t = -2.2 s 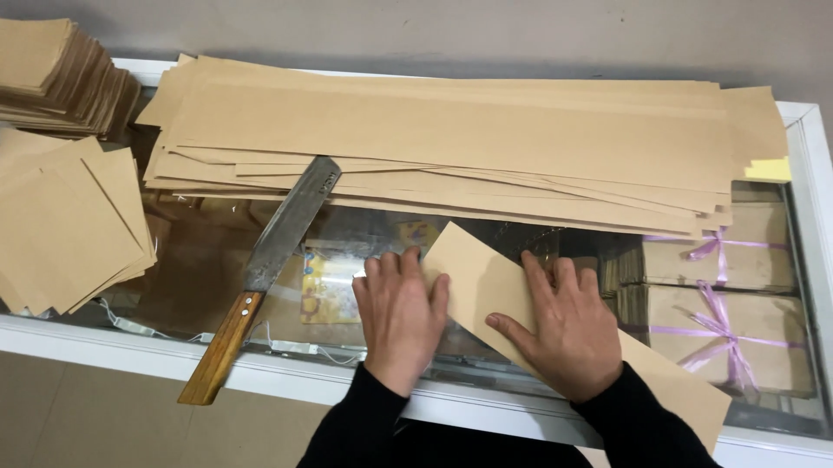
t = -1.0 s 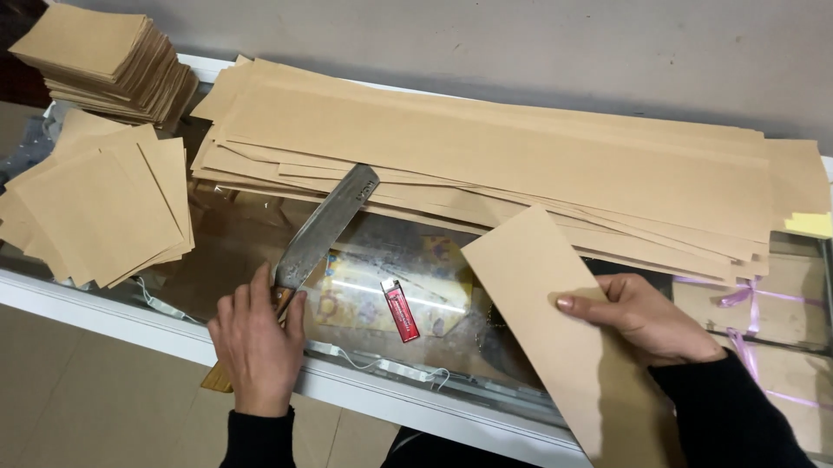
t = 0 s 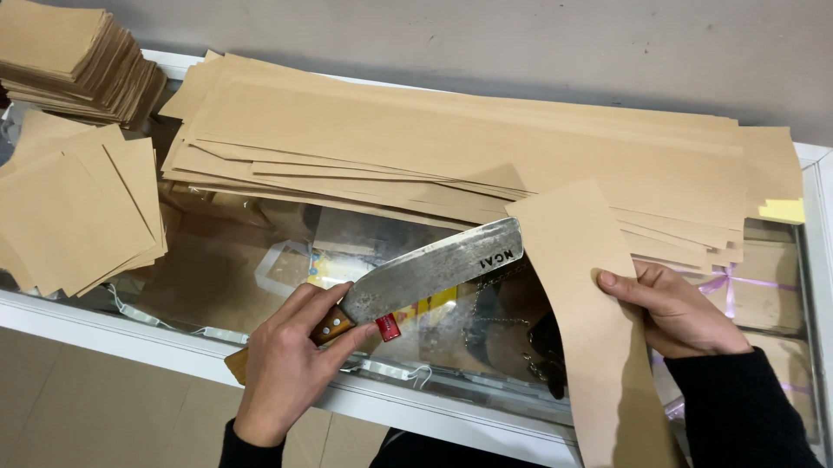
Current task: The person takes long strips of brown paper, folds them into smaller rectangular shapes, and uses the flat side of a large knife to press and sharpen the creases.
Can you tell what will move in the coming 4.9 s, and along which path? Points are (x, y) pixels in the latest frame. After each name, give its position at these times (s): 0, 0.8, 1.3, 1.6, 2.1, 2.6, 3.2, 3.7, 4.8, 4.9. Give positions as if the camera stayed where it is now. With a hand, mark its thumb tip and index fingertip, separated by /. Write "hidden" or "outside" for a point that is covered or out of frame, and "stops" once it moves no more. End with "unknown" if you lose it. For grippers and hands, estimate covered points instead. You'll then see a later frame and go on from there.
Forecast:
large knife with wooden handle: (380, 294) (372, 292) (374, 293) (378, 291) (440, 277) (404, 292) (444, 296) (424, 298) (430, 305) (412, 305)
brown paper strip: (596, 325) (597, 324) (597, 323) (586, 323) (557, 337) (589, 335) (562, 347) (572, 343) (557, 355) (572, 357)
left hand: (373, 331)/(347, 290) (365, 327)/(341, 289) (366, 327)/(344, 289) (373, 327)/(347, 285) (442, 303)/(416, 264) (396, 330)/(374, 282) (439, 327)/(418, 278) (419, 332)/(397, 288) (427, 336)/(406, 288) (403, 339)/(385, 291)
right hand: (601, 279)/(604, 290) (600, 277)/(640, 298) (598, 276)/(628, 295) (590, 280)/(581, 280) (542, 303)/(531, 307) (578, 299)/(573, 313) (549, 317)/(543, 327) (561, 315)/(549, 319) (551, 337)/(535, 334) (566, 337)/(554, 335)

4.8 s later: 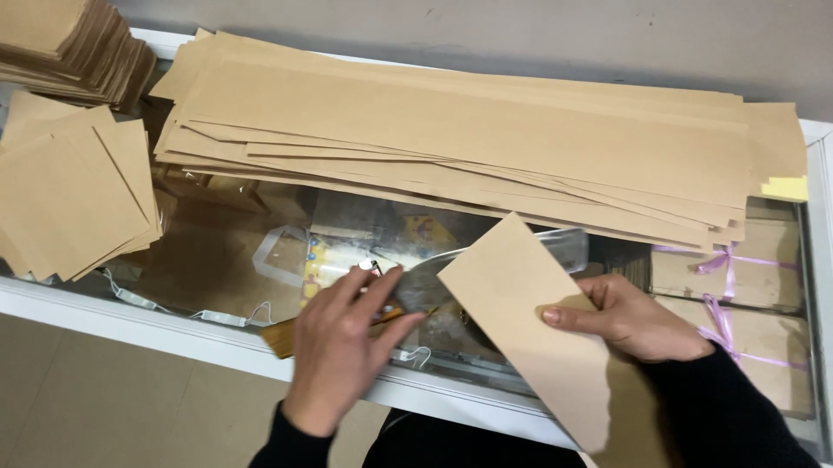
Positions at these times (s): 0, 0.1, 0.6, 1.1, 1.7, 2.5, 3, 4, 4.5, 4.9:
large knife with wooden handle: (424, 289) (406, 289) (438, 286) (409, 293) (389, 280) (288, 226) stops
brown paper strip: (553, 338) (568, 340) (546, 349) (572, 351) (572, 362) (559, 274) (499, 285) (472, 280) (473, 282) (486, 283)
left hand: (422, 320)/(400, 271) (398, 323)/(379, 275) (437, 318)/(418, 272) (404, 326)/(382, 282) (379, 313)/(359, 267) (358, 281)/(344, 259) (426, 288)/(414, 306) (483, 339)/(505, 284) (524, 349)/(508, 287) (447, 306)/(436, 251)
right hand: (547, 320)/(532, 318) (562, 320)/(551, 318) (536, 330)/(524, 334) (565, 332)/(562, 340) (558, 344)/(579, 355) (553, 234)/(549, 229) (477, 244)/(503, 268) (540, 285)/(533, 301) (543, 266)/(546, 302) (537, 286)/(553, 309)

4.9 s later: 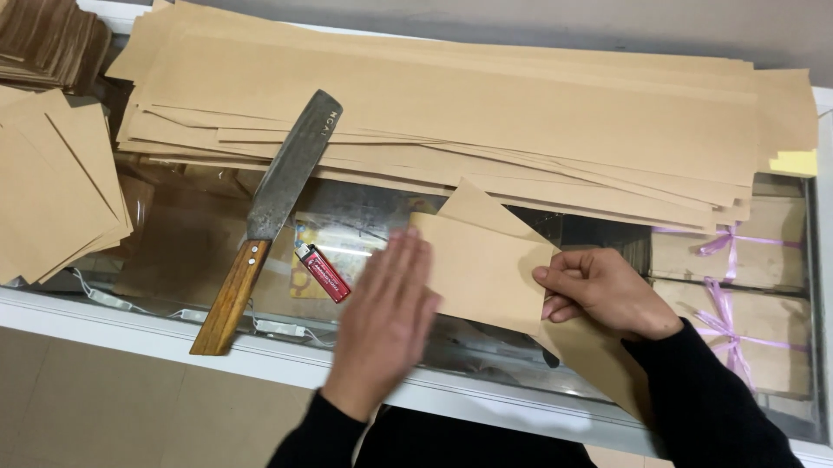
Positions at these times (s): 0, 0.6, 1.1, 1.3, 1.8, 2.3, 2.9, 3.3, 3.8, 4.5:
red lighter: (323, 272) (323, 272) (323, 272) (323, 272) (323, 272) (323, 272) (323, 272) (336, 257) (374, 247) (377, 214)
brown paper strip: (479, 270) (475, 274) (473, 275) (473, 276) (474, 276) (464, 277) (441, 274) (440, 271) stops
left hand: (439, 298)/(425, 239) (415, 295)/(413, 243) (416, 295)/(415, 248) (416, 295)/(415, 248) (416, 295)/(416, 249) (416, 299)/(413, 247) (369, 284)/(361, 265) (341, 271)/(329, 252) (382, 257)/(384, 239) (388, 226)/(390, 212)
right hand: (532, 272)/(549, 295) (535, 273)/(550, 295) (537, 275)/(537, 291) (538, 276)/(537, 290) (538, 276)/(537, 293) (541, 250)/(561, 264) (413, 297)/(419, 260) (406, 306)/(412, 269) (404, 311)/(405, 272) (404, 314)/(404, 272)

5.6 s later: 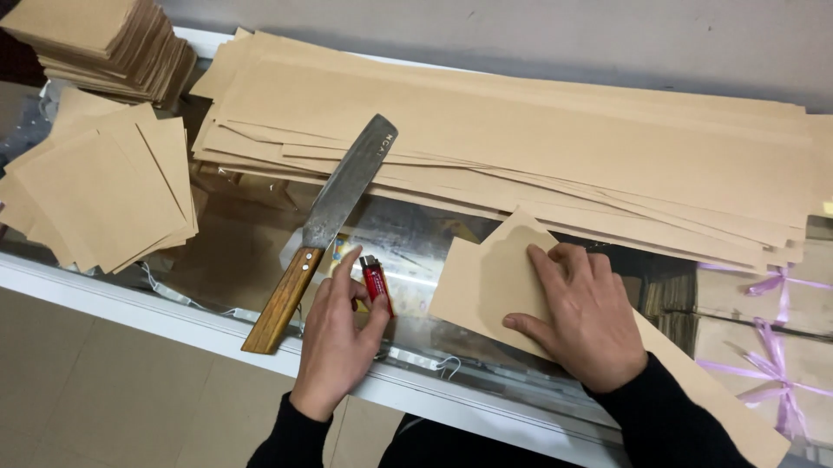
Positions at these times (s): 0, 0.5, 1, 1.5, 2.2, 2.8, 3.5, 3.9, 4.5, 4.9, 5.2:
large knife with wooden handle: (324, 225) (324, 225) (324, 225) (324, 226) (396, 272) (397, 276) (460, 269) (431, 280) (466, 281) (411, 285) (462, 285)
brown paper strip: (501, 296) (519, 300) (507, 328) (553, 282) (610, 276) (605, 278) (548, 297) (581, 295) (550, 309) (596, 301) (545, 313)
left hand: (383, 301)/(357, 248) (379, 299)/(366, 253) (441, 297)/(445, 298) (322, 265)/(291, 229) (384, 308)/(359, 268) (383, 310)/(359, 272) (458, 297)/(433, 256) (427, 314)/(404, 270) (465, 309)/(443, 265) (399, 319)/(377, 270) (460, 313)/(438, 270)
right hand: (504, 320)/(533, 251) (534, 287)/(542, 271) (514, 338)/(508, 348) (564, 287)/(550, 297) (621, 281)/(634, 303) (617, 282)/(613, 301) (561, 306)/(566, 326) (593, 304)/(586, 321) (566, 319)/(563, 335) (605, 310)/(606, 332) (562, 322)/(563, 337)

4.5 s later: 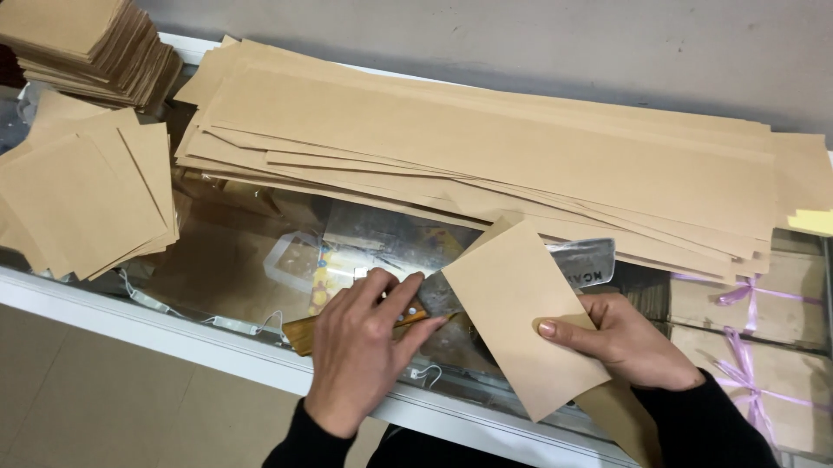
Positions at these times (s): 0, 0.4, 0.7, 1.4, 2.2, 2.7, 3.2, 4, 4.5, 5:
large knife with wooden handle: (442, 292) (389, 296) (439, 296) (430, 297) (418, 296) (428, 297) (314, 242) stops
brown paper strip: (526, 320) (570, 313) (521, 323) (537, 333) (539, 336) (530, 350) (537, 314) (431, 260) (106, 197) (130, 199)
left hand: (441, 321)/(419, 277) (375, 330)/(355, 281) (436, 324)/(415, 281) (423, 330)/(402, 285) (410, 329)/(388, 283) (417, 330)/(400, 279) (313, 284)/(284, 249) (387, 300)/(388, 290) (70, 232)/(13, 233) (307, 268)/(297, 241)
right hand: (541, 330)/(538, 346) (578, 322)/(579, 343) (537, 333)/(538, 348) (555, 339)/(558, 356) (557, 342)/(575, 359) (548, 357)/(548, 367) (555, 326)/(547, 343) (464, 305)/(449, 297) unknown

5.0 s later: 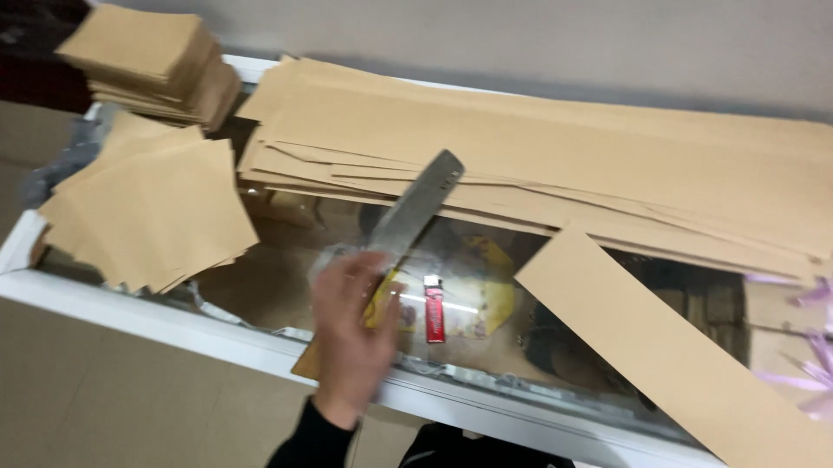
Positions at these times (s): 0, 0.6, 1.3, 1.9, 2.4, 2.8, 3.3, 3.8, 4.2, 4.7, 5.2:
brown paper strip: (657, 358) (675, 363) (639, 324) (596, 327) (598, 330) (595, 331) (598, 330) (599, 331) (604, 331) (612, 322) (602, 325)
left hand: (399, 289)/(391, 262) (561, 314)/(539, 265) (570, 324)/(561, 314) (512, 306)/(509, 273) (639, 383)/(661, 346) (650, 399)/(656, 338) (552, 343)/(551, 290) (553, 343)/(555, 292) (557, 345)/(557, 294) (566, 351)/(557, 295) (446, 316)/(411, 285)
right hand: (395, 105)/(392, 60) (636, 381)/(635, 343) (653, 365)/(681, 292) (688, 341)/(687, 361) (668, 327)/(661, 349) (653, 335)/(667, 355) (658, 337)/(674, 356) (664, 339)/(670, 354) (667, 338)/(678, 355) (579, 341)/(570, 305) (548, 350)/(551, 311)

